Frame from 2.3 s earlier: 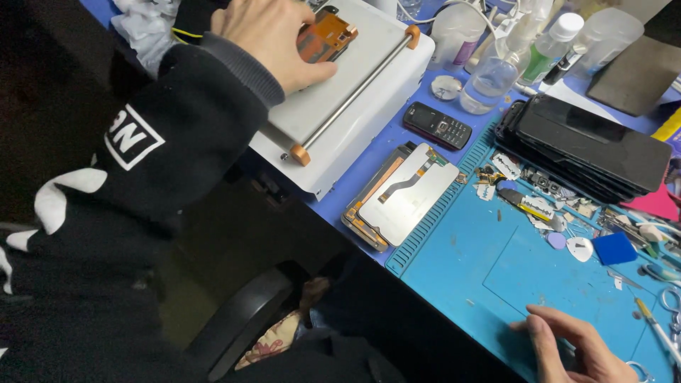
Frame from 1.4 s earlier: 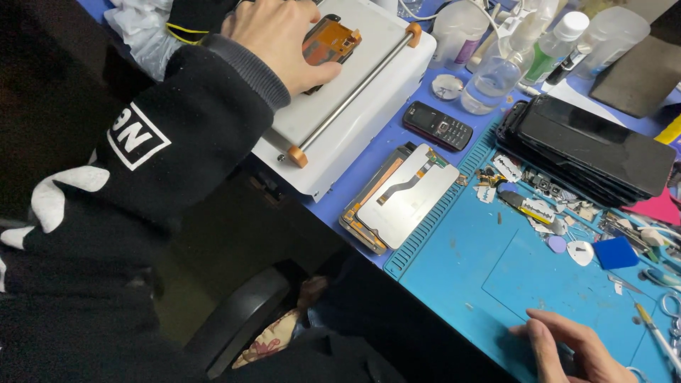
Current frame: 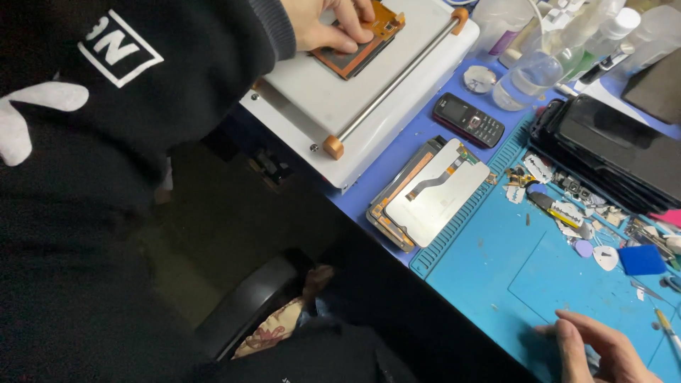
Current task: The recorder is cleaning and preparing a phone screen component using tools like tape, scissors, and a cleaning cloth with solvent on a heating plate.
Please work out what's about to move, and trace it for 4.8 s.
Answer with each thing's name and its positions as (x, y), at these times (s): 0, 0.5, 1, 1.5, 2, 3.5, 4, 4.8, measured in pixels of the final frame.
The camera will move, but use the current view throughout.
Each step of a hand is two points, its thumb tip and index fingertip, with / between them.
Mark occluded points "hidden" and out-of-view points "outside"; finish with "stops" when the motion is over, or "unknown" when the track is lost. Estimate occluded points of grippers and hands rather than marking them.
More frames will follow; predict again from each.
phone screen with copper backing and orange flex cable: (362, 38) (358, 35) (354, 32) (349, 29) (362, 10) stops
right hand: (565, 323)/(571, 317) (351, 249)/(337, 207) (310, 187)/(284, 155) (311, 301)/(303, 270) (363, 320)/(363, 300) (369, 320)/(368, 302) stops

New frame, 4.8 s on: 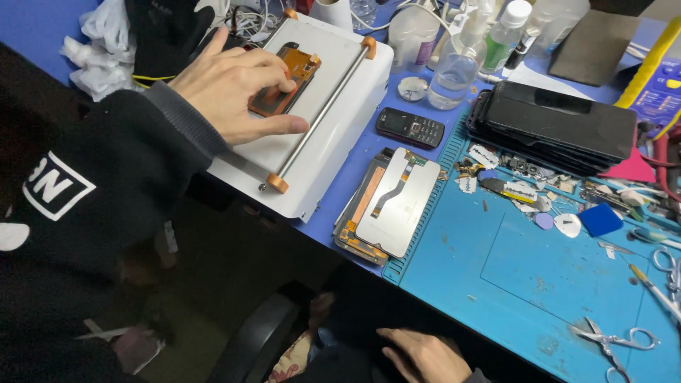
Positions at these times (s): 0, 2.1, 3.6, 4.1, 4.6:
left hand: (301, 131)/(281, 91) (358, 382)/(376, 376) (315, 333)/(324, 333) unknown
right hand: (389, 354)/(383, 336) outside/(534, 382) outside outside outside

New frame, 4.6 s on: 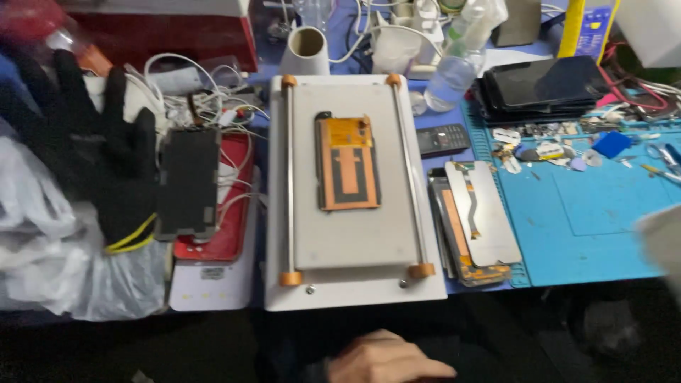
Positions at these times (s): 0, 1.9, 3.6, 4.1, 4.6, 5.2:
white cleaning cloth: (662, 243) outside hidden (225, 336) (228, 365) (236, 370)
clear spray bottle: (453, 74) outside (401, 82) (394, 103) stops
left hand: (393, 373)/(407, 359) outside unknown
right hand: (599, 271)/(611, 267) outside (411, 29)/(408, 22) (465, 215)/(429, 137) (331, 346)/(303, 341) (338, 347)/(331, 362)

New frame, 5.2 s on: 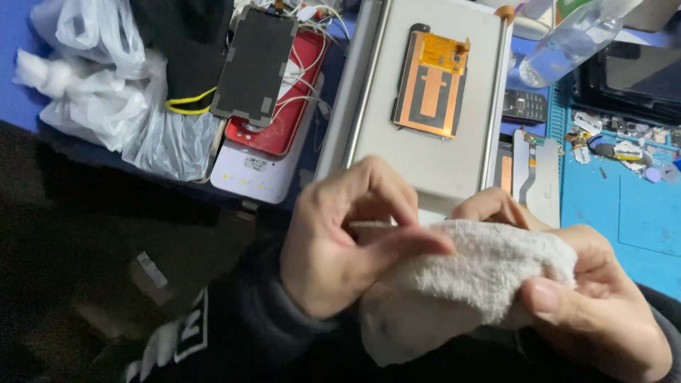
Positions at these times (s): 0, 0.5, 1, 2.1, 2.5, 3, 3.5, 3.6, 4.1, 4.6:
white cleaning cloth: (468, 279) (505, 290) (525, 151) (460, 160) (463, 117) (446, 151) (436, 143) (439, 124) (437, 143) (442, 101)
left hand: (448, 266)/(407, 237) (467, 266)/(466, 256) (456, 179)/(439, 133) (444, 166)/(429, 133) (452, 169)/(425, 134) (442, 170)/(423, 135) (445, 168)/(424, 138) (449, 176)/(424, 137) (451, 180)/(427, 142) (454, 183)/(427, 140)
right hand: (523, 292)/(492, 303) (483, 280)/(471, 262) (518, 168)/(502, 148) (471, 175)/(434, 152) (480, 137)/(436, 123) (465, 167)/(427, 144) (462, 142)/(444, 134) (460, 129)/(439, 116) (463, 145)/(436, 138) (471, 113)/(471, 117)

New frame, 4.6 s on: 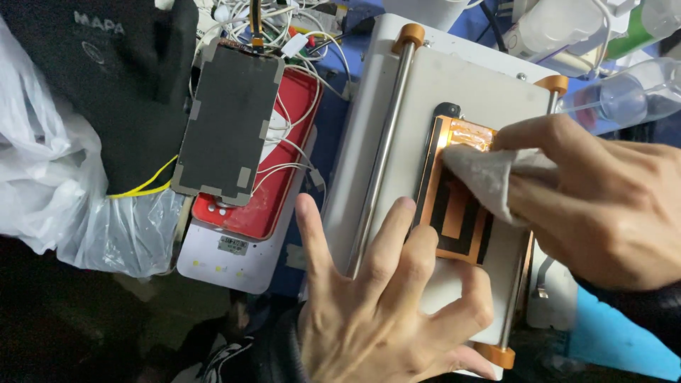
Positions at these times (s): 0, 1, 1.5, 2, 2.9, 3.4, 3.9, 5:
white cleaning cloth: (485, 176) (485, 130) (473, 203) (486, 185) (486, 241) (496, 232) (512, 203) (513, 196)
left hand: (513, 350)/(474, 266) (515, 349)/(471, 265) (516, 353)/(481, 266) (521, 352)/(475, 266) (537, 376)/(471, 274) (532, 367)/(469, 272) (534, 361)/(463, 275) (536, 361)/(464, 281)
right hand: (524, 202)/(525, 211) (516, 145)/(513, 159) (514, 217)/(482, 206) (517, 206)/(502, 205) (528, 253)/(523, 251) (541, 243)/(523, 244) (558, 229)/(552, 238) (551, 211)/(547, 213)

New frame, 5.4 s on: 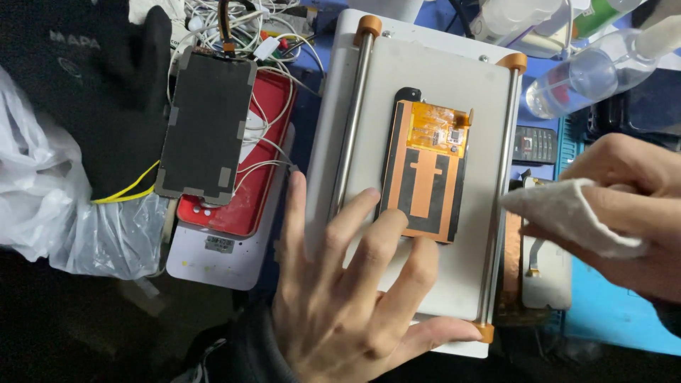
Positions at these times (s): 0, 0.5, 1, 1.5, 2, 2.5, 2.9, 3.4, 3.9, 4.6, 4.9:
white cleaning cloth: (564, 213) (499, 167) (505, 154) (494, 222) (496, 235) (498, 225) (541, 161) (534, 275) (472, 87) (448, 98) (464, 90)
left hand: (483, 334)/(424, 249) (483, 342)/(446, 220) (481, 338)/(446, 219) (482, 335)/(446, 226) (487, 333)/(460, 228) (483, 305)/(422, 212) (480, 308)/(419, 217) (480, 286)/(414, 205) (477, 330)/(439, 216) (464, 310)/(434, 209) (469, 310)/(435, 209)
right hand: (523, 243)/(523, 216) (531, 180)/(523, 174) (529, 158)/(522, 155) (520, 233)/(522, 227) (504, 224)/(500, 229) (520, 232)/(499, 227) (542, 160)/(538, 163) (529, 258)/(528, 261) (489, 87)/(487, 98) (497, 83)/(492, 109) (511, 82)/(488, 108)

